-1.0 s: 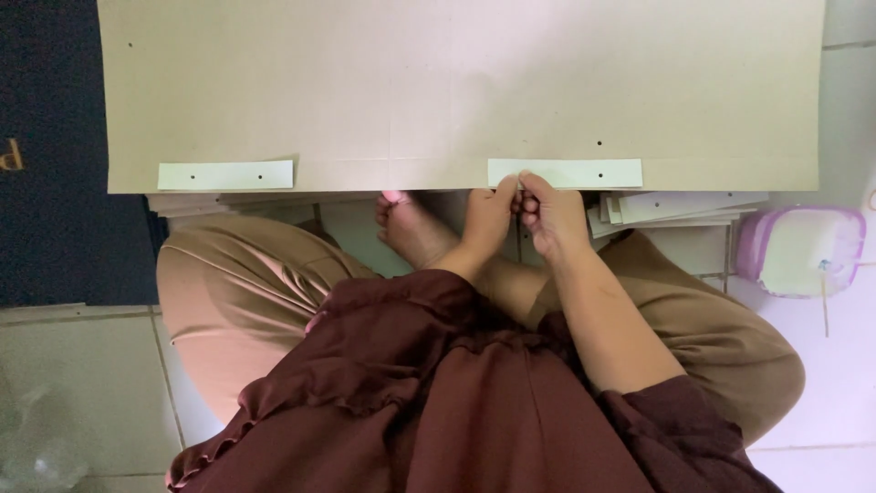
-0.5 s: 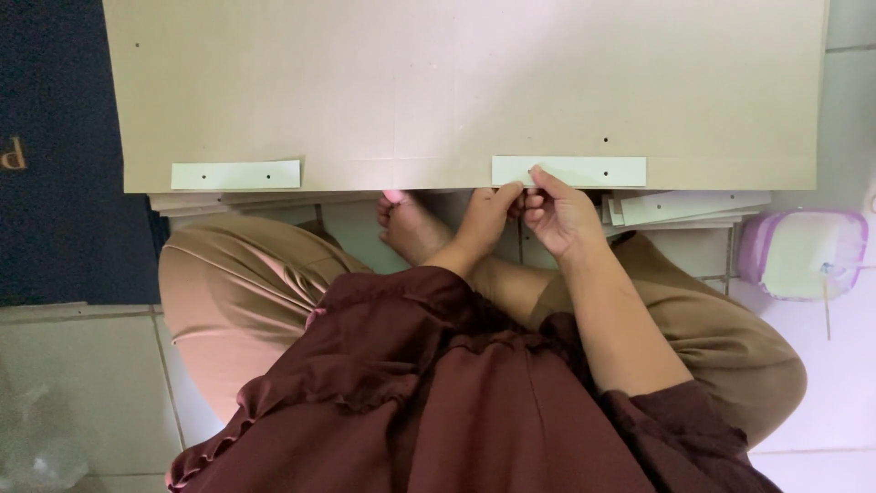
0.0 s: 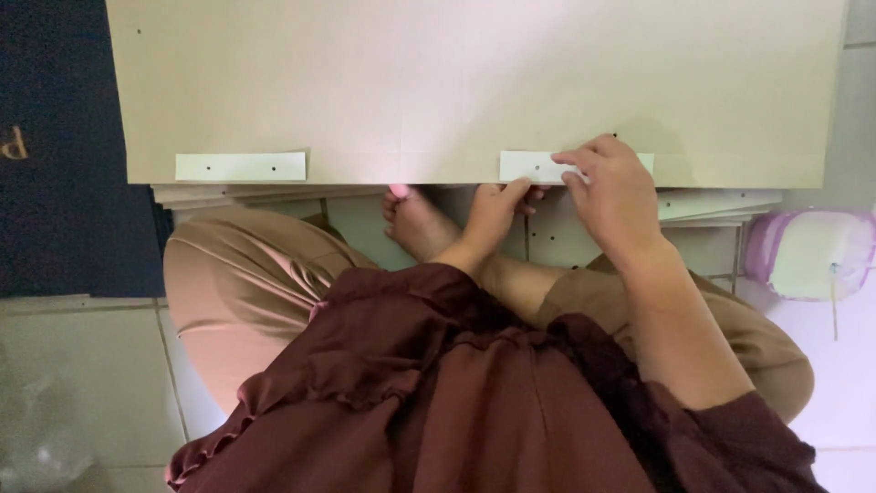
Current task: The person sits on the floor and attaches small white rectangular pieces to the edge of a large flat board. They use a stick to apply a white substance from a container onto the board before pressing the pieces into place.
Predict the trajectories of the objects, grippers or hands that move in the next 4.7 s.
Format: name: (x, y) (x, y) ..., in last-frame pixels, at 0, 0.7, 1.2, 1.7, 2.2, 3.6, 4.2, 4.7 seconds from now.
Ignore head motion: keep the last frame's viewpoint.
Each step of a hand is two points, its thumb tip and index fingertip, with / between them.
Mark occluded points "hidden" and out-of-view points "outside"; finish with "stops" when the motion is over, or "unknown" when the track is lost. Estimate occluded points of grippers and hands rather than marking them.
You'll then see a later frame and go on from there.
large beige cardboard sheet: (475, 90) (495, 83) (501, 82) (496, 83) (495, 82) (486, 79) (475, 78) (484, 78)
left hand: (531, 179)/(542, 188) (538, 169)/(534, 149) (534, 164)/(530, 152) (530, 170)/(528, 163) (531, 169)/(525, 156) (511, 175)/(529, 173) (512, 178)/(524, 170) (507, 171)/(515, 187)
right hand: (567, 177)/(559, 164) (547, 175)/(550, 165) (547, 173)/(547, 158) (545, 175)/(551, 168) (545, 176)/(544, 162) (539, 180)/(537, 141) (543, 177)/(544, 156) (543, 169)/(549, 166)

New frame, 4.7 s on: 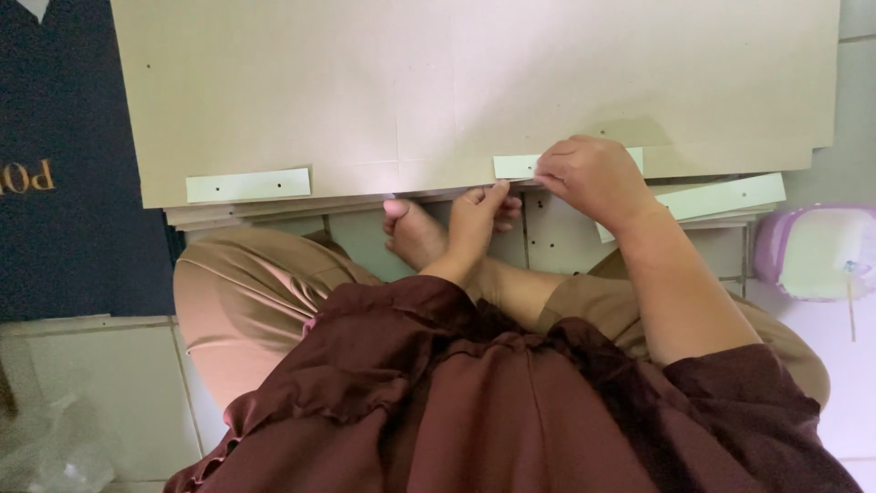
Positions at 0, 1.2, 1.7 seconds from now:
left hand: (504, 183)/(512, 198) (516, 153)/(526, 162) (524, 154)/(529, 164)
right hand: (539, 179)/(545, 176) (540, 173)/(550, 151) (537, 172)/(548, 160)

